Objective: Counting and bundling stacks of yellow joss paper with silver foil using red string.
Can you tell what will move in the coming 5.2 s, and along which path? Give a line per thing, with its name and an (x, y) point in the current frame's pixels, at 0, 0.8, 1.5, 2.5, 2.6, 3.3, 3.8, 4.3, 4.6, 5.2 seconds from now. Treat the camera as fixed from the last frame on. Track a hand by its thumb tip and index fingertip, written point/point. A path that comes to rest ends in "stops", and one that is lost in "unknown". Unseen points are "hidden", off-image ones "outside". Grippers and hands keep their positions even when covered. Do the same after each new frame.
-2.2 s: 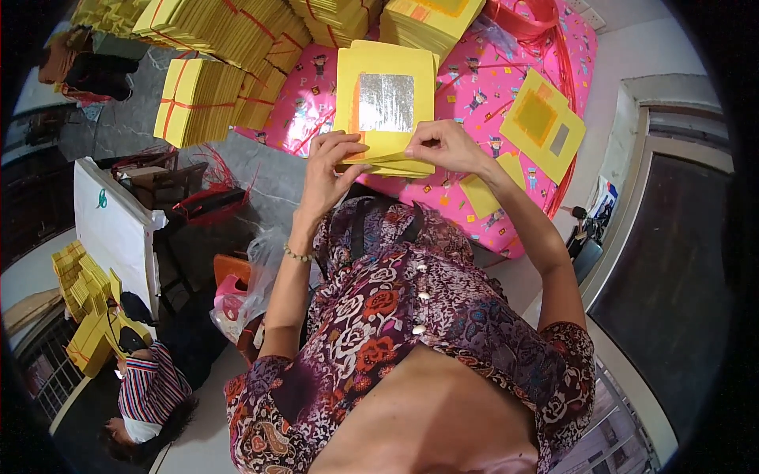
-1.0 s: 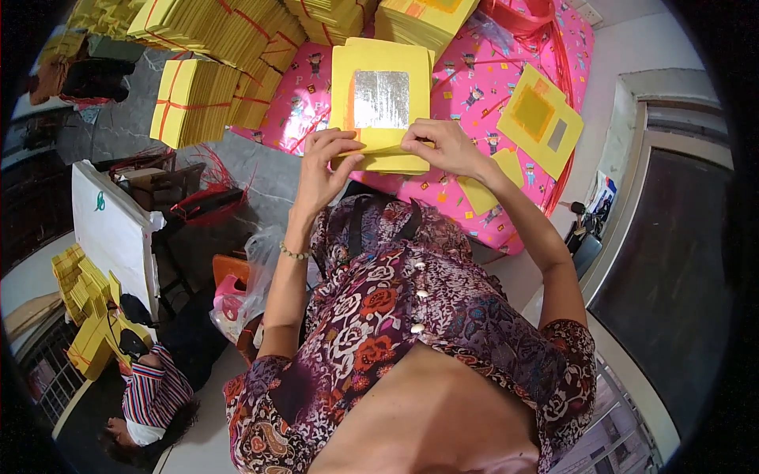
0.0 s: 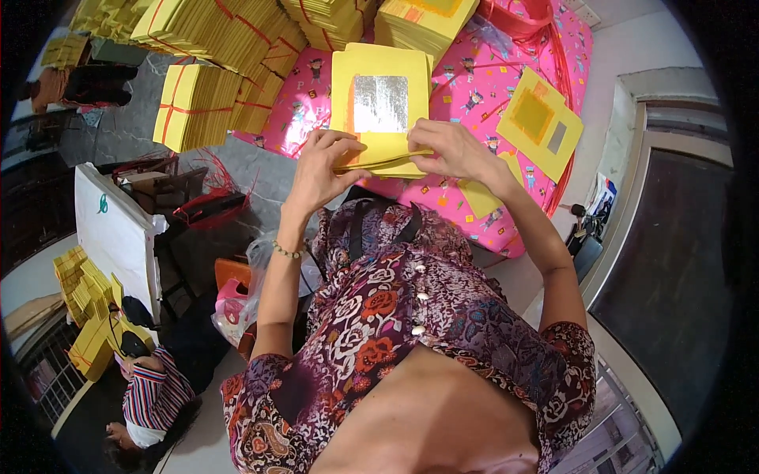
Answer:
batch of yellow joss paper with silver foil: (379, 104) (389, 93) (379, 98) (429, 145) (427, 140) (422, 127) (433, 140) (426, 147) (413, 135) (429, 132)
left hand: (364, 167)/(357, 150) (363, 143)/(379, 120) (328, 135)/(320, 118) (416, 154)/(415, 118) (410, 144)/(404, 114) (403, 115)/(392, 93) (409, 137)/(405, 110) (406, 135)/(402, 106) (402, 115)/(410, 104) (412, 118)/(409, 92)
right hand: (421, 160)/(421, 149) (425, 142)/(423, 113) (473, 77)/(451, 68) (433, 110)/(413, 98) (447, 101)/(421, 94) (434, 120)/(432, 92) (442, 151)/(450, 106) (438, 145)/(438, 119) (428, 120)/(419, 111) (440, 127)/(434, 110)

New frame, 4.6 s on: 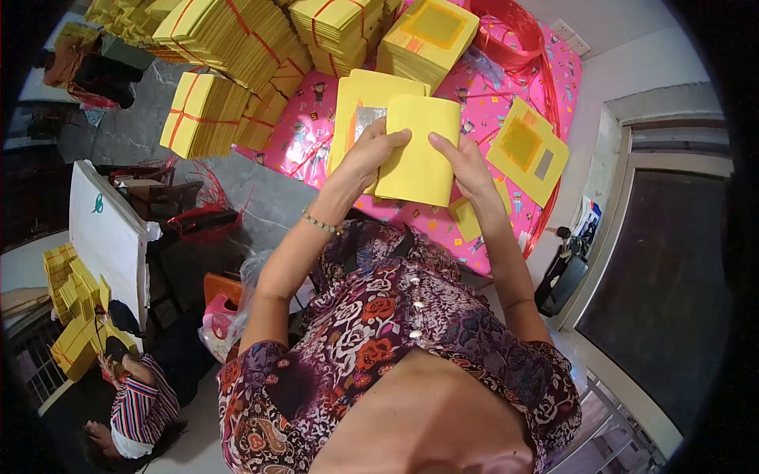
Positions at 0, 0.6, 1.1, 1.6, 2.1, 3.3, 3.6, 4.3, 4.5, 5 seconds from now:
batch of yellow joss paper with silver foil: (419, 149) (430, 150) (439, 158) (456, 176) (486, 187) (510, 220) (501, 216) (501, 212) stops
left hand: (411, 131)/(417, 123) (420, 133)/(417, 112) (436, 138)/(434, 119) (475, 155)/(476, 141) (517, 177)/(518, 163) (538, 217)/(539, 207) (515, 214)/(519, 199) (507, 204)/(514, 193) (508, 205)/(515, 193) (503, 202)/(510, 188)
right hand: (432, 137)/(424, 129) (443, 141)/(438, 128) (469, 146)/(467, 128) (523, 149)/(514, 145) (535, 201)/(524, 200) (531, 237)/(526, 234) (515, 232)/(513, 232) (516, 223)/(516, 232) (514, 223)/(516, 230) (512, 222)/(523, 229)

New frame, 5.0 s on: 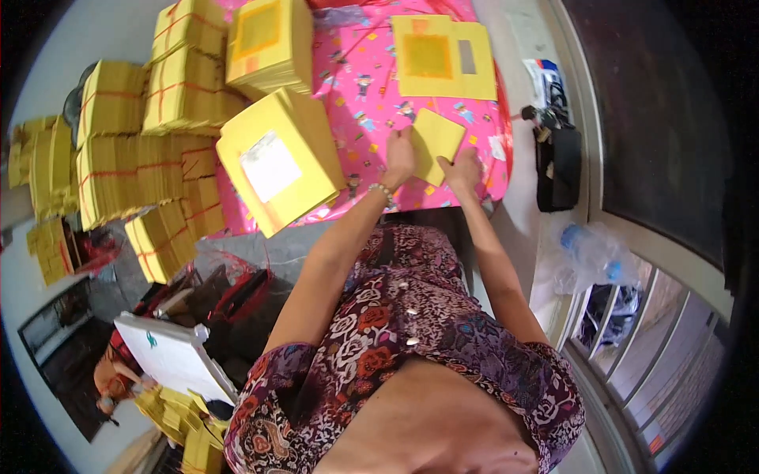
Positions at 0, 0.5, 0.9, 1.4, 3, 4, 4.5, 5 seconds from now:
batch of yellow joss paper with silver foil: (434, 146) (448, 137) stops
batch of yellow joss paper with silver foil: (272, 165) (272, 165) (277, 160) (276, 154) (299, 167) (308, 150) (309, 150) (320, 155)
left hand: (415, 148)/(414, 128) (319, 222)/(315, 206) (254, 245)/(236, 232) (243, 244)/(224, 229) (198, 237)/(184, 221) (215, 196)/(218, 174) (202, 215)/(192, 192) (205, 223)/(192, 199)
right hand: (443, 160)/(463, 158) (337, 191)/(332, 167) (290, 221)/(273, 208) (261, 205)/(266, 199) (213, 242)/(209, 196) (226, 192)/(232, 181) (218, 214)/(214, 177) (216, 218)/(214, 186)

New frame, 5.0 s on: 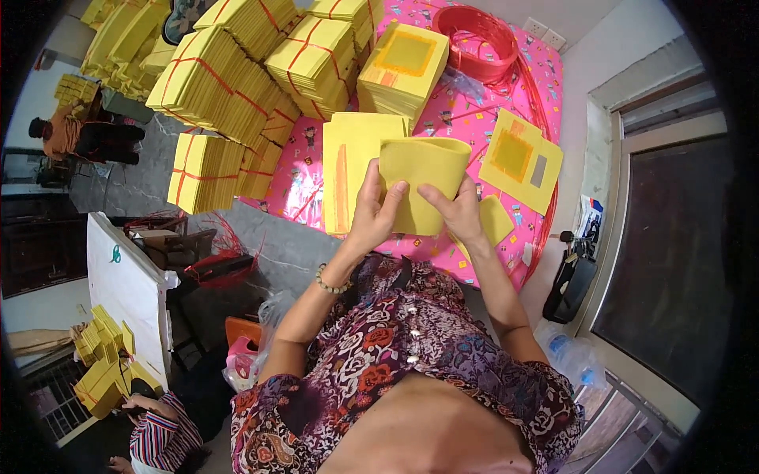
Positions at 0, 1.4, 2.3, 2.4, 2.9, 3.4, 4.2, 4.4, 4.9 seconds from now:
batch of yellow joss paper with silver foil: (421, 185) (485, 232) (499, 224) (498, 227) (492, 228) (490, 223) (498, 223) (485, 217) (485, 217)
left hand: (406, 184)/(400, 157) (522, 227)/(525, 216) (528, 216)/(529, 209) (529, 218)/(529, 210) (515, 229)/(515, 213) (511, 222)/(510, 207) (506, 218)/(509, 202) (476, 225)/(482, 213) (357, 236)/(345, 220)
right hand: (422, 187)/(425, 162) (534, 243)/(523, 243) (527, 255)/(518, 252) (524, 255)/(517, 253) (513, 250)/(512, 251) (512, 244)/(511, 248) (509, 243)/(524, 228) (504, 221)/(516, 209) (397, 229)/(389, 204)

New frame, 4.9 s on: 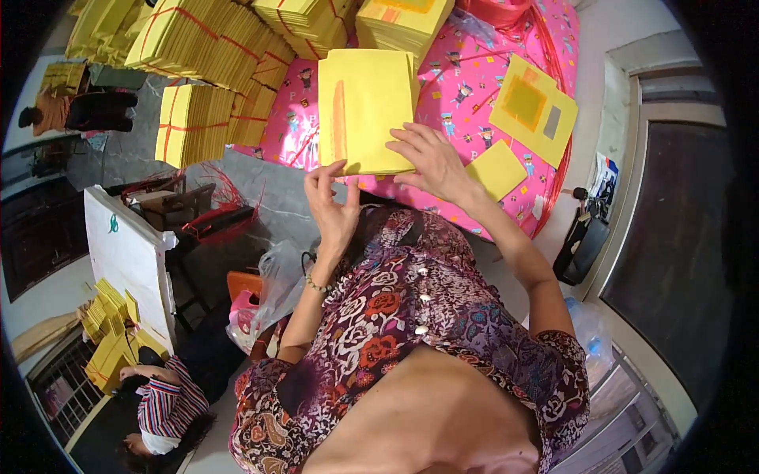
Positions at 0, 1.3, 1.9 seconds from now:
left hand: (355, 183)/(341, 164) (353, 173)/(323, 153) (352, 169)/(323, 151)
right hand: (402, 175)/(394, 145) (402, 157)/(404, 155) (401, 153)/(403, 153)

